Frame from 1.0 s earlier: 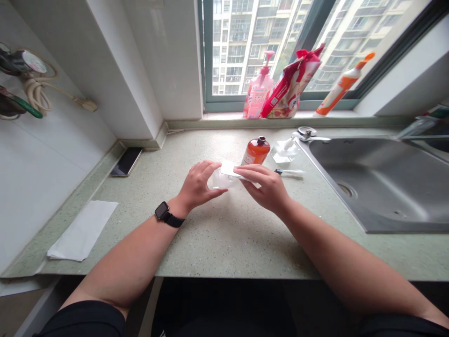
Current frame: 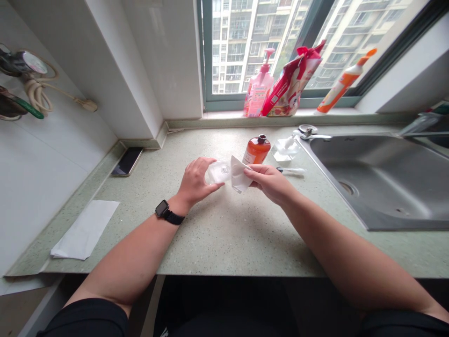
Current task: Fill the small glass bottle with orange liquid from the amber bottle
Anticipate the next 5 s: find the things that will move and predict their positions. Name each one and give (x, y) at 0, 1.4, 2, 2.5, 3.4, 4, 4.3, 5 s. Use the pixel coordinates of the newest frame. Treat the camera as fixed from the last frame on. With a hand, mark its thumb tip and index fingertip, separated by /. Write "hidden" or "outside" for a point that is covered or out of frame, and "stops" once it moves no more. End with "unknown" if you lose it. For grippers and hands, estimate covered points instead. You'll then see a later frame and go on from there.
folded white tissue: (239, 175) (231, 201) (234, 207) stops
white pump top with tube: (295, 171) (295, 171) (295, 171) (295, 171) (299, 171) (292, 149) (261, 159) (248, 168)
left hand: (225, 183)/(218, 163) (217, 174)/(205, 158) (218, 176)/(207, 160) (223, 181)/(214, 164) (224, 182)/(215, 165) (225, 185)/(218, 165) (226, 186)/(219, 165) (228, 189)/(223, 167)
right hand: (242, 170)/(234, 172) (232, 193)/(235, 193) (238, 200)/(237, 197) (312, 136)/(301, 143) (299, 178)/(298, 171) (296, 156)/(293, 147) (259, 165)/(259, 157) (247, 175)/(243, 164)

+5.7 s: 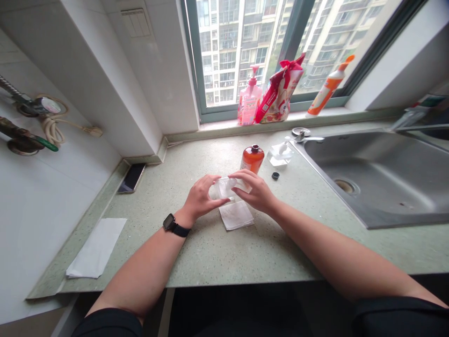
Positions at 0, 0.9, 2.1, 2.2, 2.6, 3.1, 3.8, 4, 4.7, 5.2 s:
white pump top with tube: (236, 183) (230, 183) stops
right hand: (233, 189)/(228, 179) (230, 189)/(227, 174) (229, 185)/(221, 167) (229, 186)/(221, 167) (228, 190)/(225, 168) (235, 189)/(229, 169) (239, 189)/(231, 171) (246, 181)/(240, 166) (237, 185)/(234, 170) (226, 187)/(225, 174)

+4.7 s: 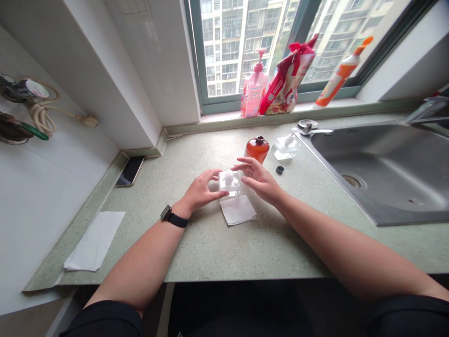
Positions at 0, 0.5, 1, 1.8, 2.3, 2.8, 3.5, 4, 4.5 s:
small square clear glass bottle: (229, 183) (228, 184) (228, 184) (229, 184) (270, 166) (330, 149) (298, 158) (295, 157) (296, 155)
white pump top with tube: (229, 176) (229, 175) (229, 175) (230, 175) (272, 156) (338, 134) (304, 146) (302, 145) (306, 142)
left hand: (230, 194)/(224, 174) (230, 194)/(224, 173) (231, 194)/(224, 173) (233, 195)/(222, 177) (215, 175)/(217, 169) (217, 176)/(217, 170) (219, 176)/(220, 174) stops
right hand: (240, 178)/(237, 162) (227, 180)/(227, 166) (228, 179)/(227, 166) (226, 178)/(229, 168) (266, 161)/(268, 145) (326, 137)/(334, 119) (297, 153)/(299, 143) (296, 152)/(297, 142) (304, 142)/(308, 133)

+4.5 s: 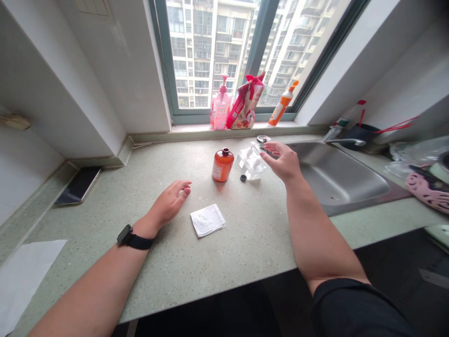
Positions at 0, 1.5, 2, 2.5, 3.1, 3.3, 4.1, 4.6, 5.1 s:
amber bottle of orange liquid: (222, 166) (193, 186) (194, 189) (194, 189) (194, 186) (194, 186) (194, 188) (193, 187) (191, 186)
small black screw cap: (243, 178) hidden hidden (225, 183) (221, 173) (220, 173) (212, 183) (211, 182) (208, 180)
left hand: (190, 189)/(192, 187) (199, 198)/(190, 175) (200, 202)/(193, 178) (200, 202)/(193, 178) (200, 201)/(192, 178) (199, 200)/(191, 177) (198, 201)/(193, 178) (197, 200)/(192, 177) (195, 198)/(190, 175)
right hand: (260, 155)/(263, 147) (217, 180)/(214, 169) (238, 184)/(237, 185) (226, 184)/(218, 181) (219, 177)/(216, 172) (219, 178)/(217, 174) (214, 186)/(209, 182) (213, 187)/(216, 189) (214, 186)/(212, 182)

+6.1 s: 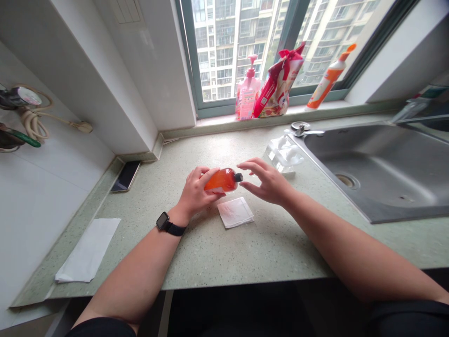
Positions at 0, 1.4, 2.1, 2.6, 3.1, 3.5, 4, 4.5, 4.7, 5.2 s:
amber bottle of orange liquid: (220, 181) (229, 181) (259, 153) (263, 151) stops
small black screw cap: (239, 178) (233, 171) (258, 141) (269, 137) stops
left hand: (223, 194)/(220, 170) (231, 199)/(225, 171) (219, 184)/(220, 174) (219, 185)/(221, 176) (219, 186)/(221, 176) (219, 186)/(222, 177) (213, 179)/(200, 192) (209, 177)/(195, 188) stops
right hand: (241, 182)/(236, 171) (227, 197)/(227, 173) (253, 160)/(263, 145) (264, 158)/(277, 133) (249, 175)/(243, 161) (248, 177)/(238, 168) (237, 179)/(244, 190) stops

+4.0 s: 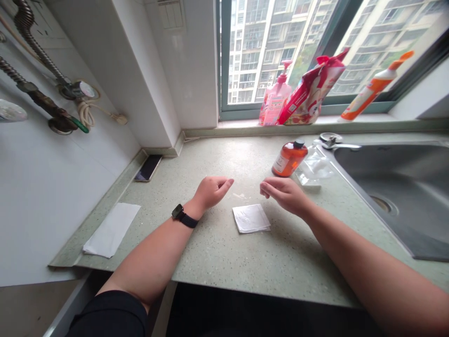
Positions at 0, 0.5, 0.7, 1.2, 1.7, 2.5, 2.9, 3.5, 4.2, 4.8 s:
amber bottle of orange liquid: (289, 159) (289, 159) (289, 159) (289, 159) (289, 159) (289, 159) (289, 159) (285, 160) (233, 181) (233, 178)
small black screw cap: (298, 145) (298, 145) (298, 145) (298, 145) (298, 145) (298, 145) (298, 145) (294, 143) (246, 167) (244, 166)
left hand: (233, 181)/(218, 192) (228, 179)/(213, 188) (228, 180)/(212, 187) (228, 179)/(213, 188) (229, 180)/(216, 192) (234, 183)/(225, 197) (235, 184)/(227, 196) (234, 186)/(230, 192) (243, 194)/(232, 167) (241, 191)/(231, 165)
right hand: (259, 184)/(263, 197) (256, 184)/(265, 196) (256, 183)/(264, 196) (255, 187)/(262, 198) (254, 188)/(260, 198) (253, 194)/(254, 199) (275, 167)/(269, 170) (284, 146)/(291, 144) (239, 171)/(243, 169) (248, 168)/(245, 156)

